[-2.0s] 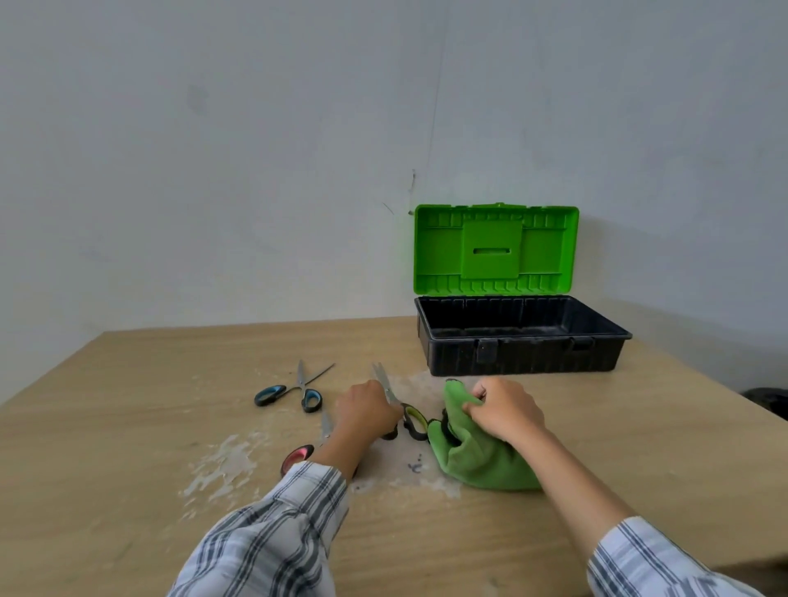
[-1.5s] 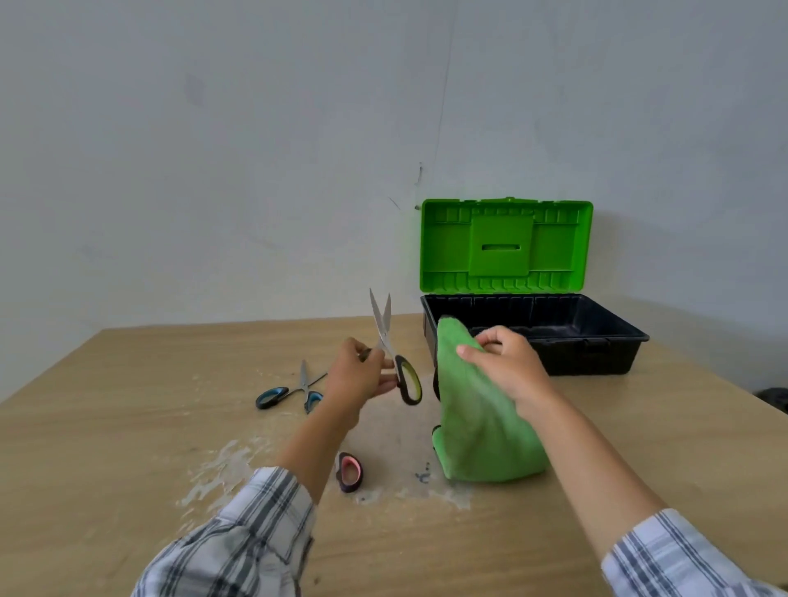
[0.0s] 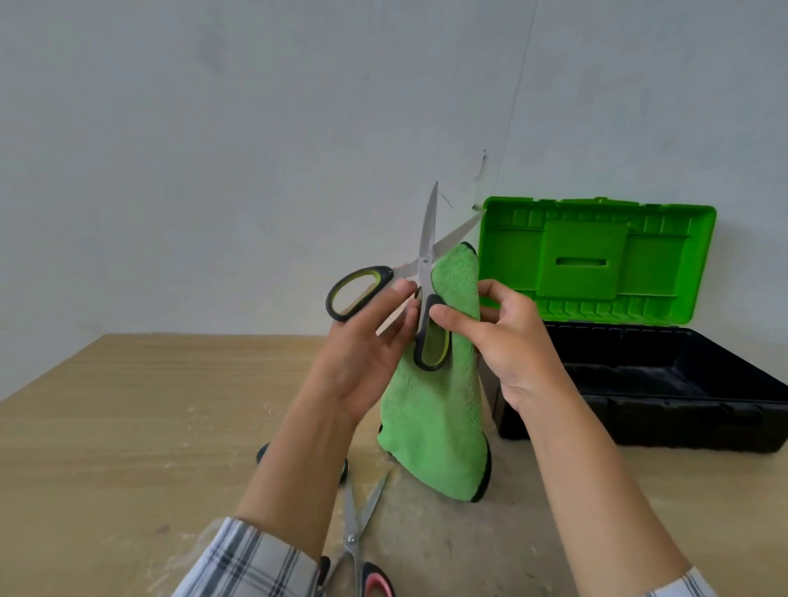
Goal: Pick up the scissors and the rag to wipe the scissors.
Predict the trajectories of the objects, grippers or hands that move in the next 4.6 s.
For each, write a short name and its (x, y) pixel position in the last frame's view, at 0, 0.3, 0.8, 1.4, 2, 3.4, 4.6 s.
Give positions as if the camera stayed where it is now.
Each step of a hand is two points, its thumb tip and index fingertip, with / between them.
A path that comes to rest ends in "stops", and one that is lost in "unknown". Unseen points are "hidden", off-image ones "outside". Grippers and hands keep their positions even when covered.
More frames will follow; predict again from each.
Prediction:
black and yellow-green handled scissors: (425, 263) (407, 267) (378, 274) (368, 272) (395, 278) (395, 309) (366, 299)
green rag with black trim: (437, 394) (432, 398) (442, 386) (461, 403) (492, 342) (476, 374) (497, 374)
left hand: (405, 287)/(411, 281) (400, 283)/(401, 277) (385, 281)/(381, 278) (374, 277)/(370, 270) (398, 282)/(396, 277) (399, 310)/(395, 315) (365, 299)/(364, 306)
right hand: (428, 311)/(447, 293) (406, 321)/(428, 306) (434, 315)/(444, 309) (461, 316)/(480, 311) (506, 280)/(501, 287) (493, 311)/(488, 324) (514, 309)/(515, 295)

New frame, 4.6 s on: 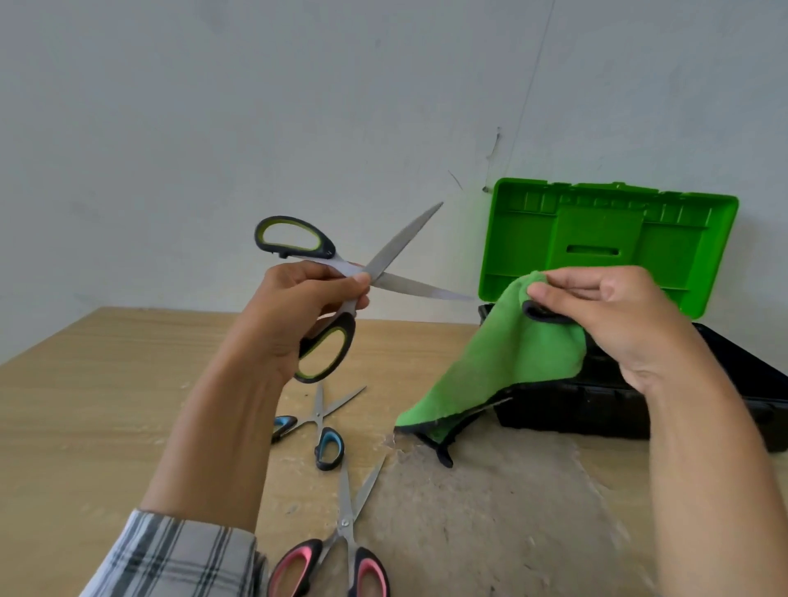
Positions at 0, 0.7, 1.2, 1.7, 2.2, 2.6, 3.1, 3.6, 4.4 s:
black and yellow-green handled scissors: (368, 277) (394, 282) (393, 277) (379, 276) (397, 277) (405, 276) (400, 277) (400, 280) (410, 279)
green rag with black trim: (505, 359) (451, 369) (441, 390) (495, 365) (438, 385) (441, 387) (493, 365) (493, 367) (458, 384)
left hand: (367, 276)/(366, 284) (394, 283)/(386, 294) (395, 277)/(386, 288) (380, 277)/(376, 289) (399, 278)/(389, 290) (409, 277)/(396, 292) (401, 274)/(395, 289) (404, 277)/(395, 290) (414, 282)/(406, 295)
right hand: (525, 293)/(526, 278) (446, 310)/(447, 283) (448, 285)/(449, 289) (518, 261)/(518, 251) (431, 290)/(435, 273) (443, 280)/(442, 295) (521, 256)/(525, 237) (518, 249)/(529, 248) (410, 289)/(445, 281)

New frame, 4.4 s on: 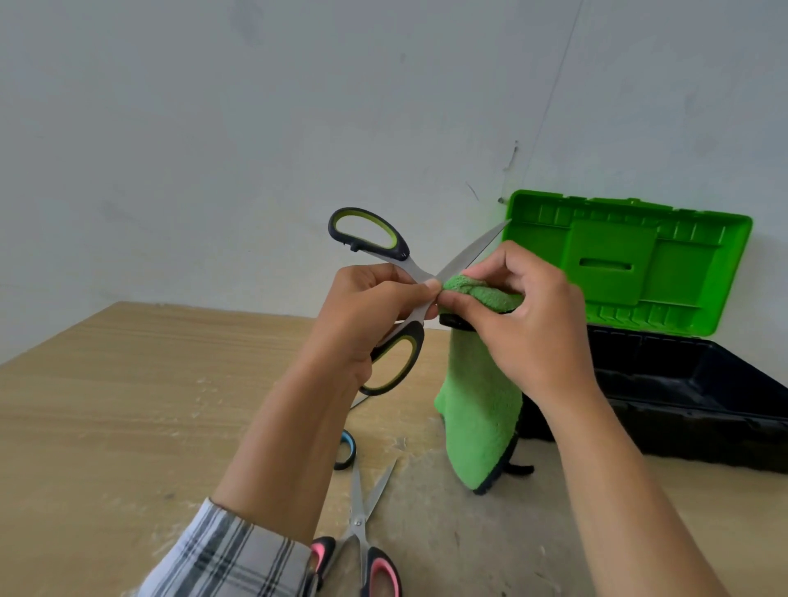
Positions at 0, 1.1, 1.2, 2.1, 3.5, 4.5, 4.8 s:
black and yellow-green handled scissors: (433, 283) (440, 277) (441, 277) (408, 270) (426, 327) (418, 335) (426, 334)
green rag with black trim: (478, 388) (470, 405) (473, 398) (512, 440) (502, 417) (502, 395) (488, 407)
left hand: (437, 286)/(429, 299) (444, 276)/(430, 290) (444, 277)/(432, 292) (412, 271)/(401, 284) (429, 323)/(428, 335) (421, 330)/(418, 346) (432, 327)/(422, 343)
right hand: (434, 293)/(468, 286) (453, 273)/(490, 275) (443, 287)/(485, 278) (523, 327)/(538, 310) (485, 314)/(478, 285) (495, 300)/(477, 276) (457, 329)/(437, 300)

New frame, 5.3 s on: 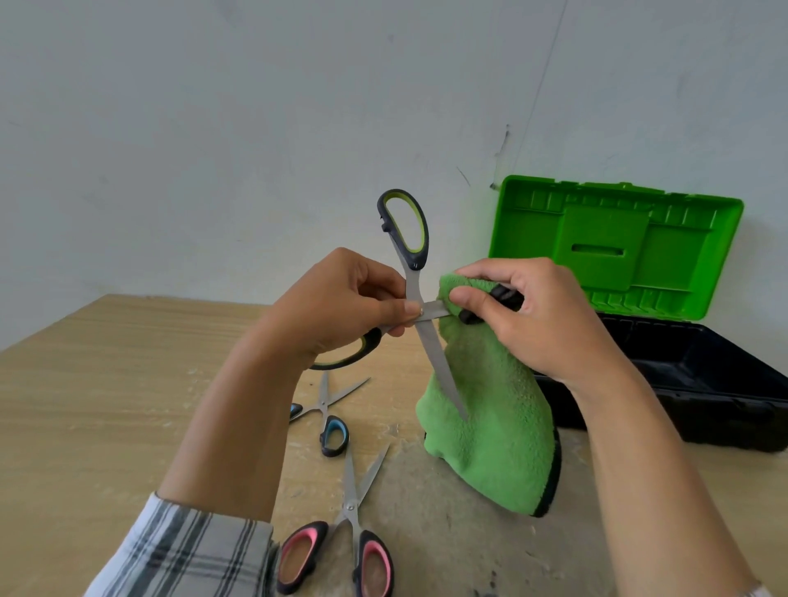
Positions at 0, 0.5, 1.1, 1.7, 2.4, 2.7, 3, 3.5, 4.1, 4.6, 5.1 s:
black and yellow-green handled scissors: (417, 311) (417, 313) (403, 309) (434, 315) (429, 319) (416, 312) (419, 304) (435, 309) (438, 312) (403, 277) (425, 252)
green rag with black trim: (492, 406) (493, 403) (493, 386) (517, 392) (487, 373) (451, 386) (454, 382) (469, 396) (475, 400) (501, 373) (440, 374)
left hand: (420, 306)/(419, 316) (416, 307)/(416, 314) (405, 305)/(392, 309) (406, 328)/(426, 303) (409, 323)/(420, 303) (400, 316)/(411, 296) (402, 307)/(411, 286) (414, 311)/(426, 291) (416, 315)/(430, 289) (388, 281)/(392, 257) (417, 262)/(412, 239)
right hand: (449, 292)/(448, 275) (475, 285)/(471, 264) (439, 294)/(425, 253) (435, 300)/(466, 278) (456, 287)/(463, 273) (443, 318)/(444, 307) (412, 309)/(437, 298) (452, 309)/(470, 299) (458, 305)/(481, 296) (527, 248)/(542, 252) (429, 257)/(454, 262)

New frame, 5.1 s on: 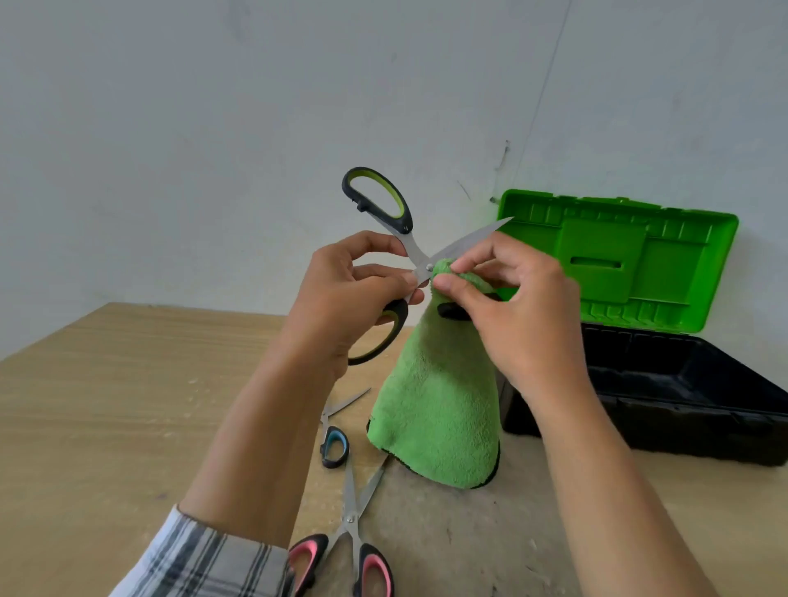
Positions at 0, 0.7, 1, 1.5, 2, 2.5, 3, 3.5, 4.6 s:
black and yellow-green handled scissors: (426, 267) (401, 249) (429, 261) (420, 284) (395, 300) (406, 284) (407, 283) (363, 271) (423, 284)
green rag with black trim: (441, 388) (439, 409) (471, 414) (481, 427) (500, 401) (470, 397) (461, 415) (514, 426) (440, 407)
left hand: (418, 277)/(413, 254) (391, 261)/(387, 232) (363, 257)/(385, 247) (429, 295)/(437, 286) (398, 296)/(391, 283) (408, 282)/(403, 274) (412, 279)/(403, 267) (368, 264)/(358, 253) (428, 286)/(419, 266)
right hand: (430, 272)/(455, 277) (442, 287)/(476, 291) (479, 288)/(507, 292) (487, 309)/(504, 309) (541, 270)/(552, 280) (490, 268)/(499, 274) (442, 293)/(471, 294) (518, 307)/(537, 305) (437, 280)/(464, 291)

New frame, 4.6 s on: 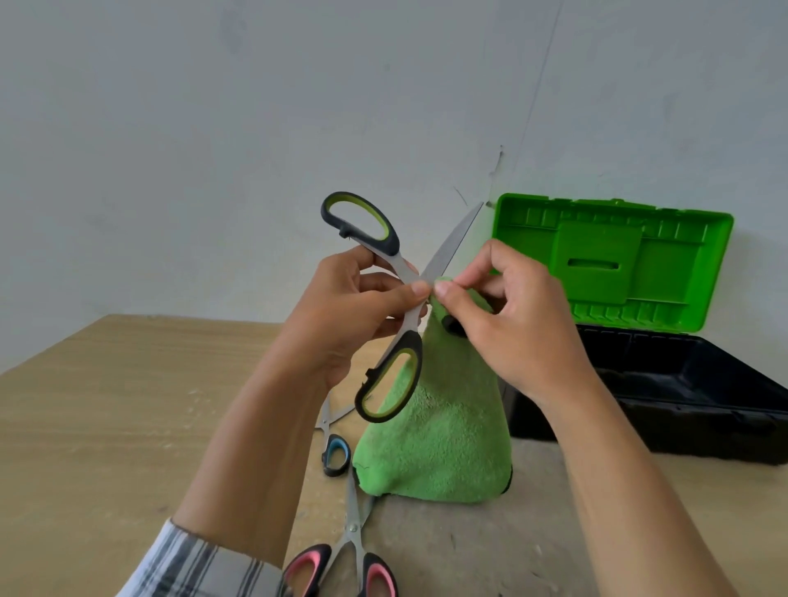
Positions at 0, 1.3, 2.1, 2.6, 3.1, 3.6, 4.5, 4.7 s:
black and yellow-green handled scissors: (421, 289) (391, 331) (406, 327) (396, 331) (404, 339) (425, 336) (422, 335) (412, 335)
green rag with black trim: (441, 412) (483, 376) (493, 434) (513, 426) (467, 419) (490, 424) (478, 385) (462, 404)
left hand: (426, 291)/(417, 271) (401, 333)/(402, 330) (414, 323)/(414, 318) (402, 329)/(414, 319) (408, 337)/(398, 331) (415, 338)/(417, 325) (416, 335)/(417, 323) (406, 332)/(405, 318)
right hand: (434, 285)/(461, 295) (519, 264)/(524, 274) (459, 306)/(480, 301) (509, 293)/(521, 290) (441, 336)/(451, 326) (440, 311)/(474, 313) (435, 304)/(453, 293) (423, 351)/(427, 329)

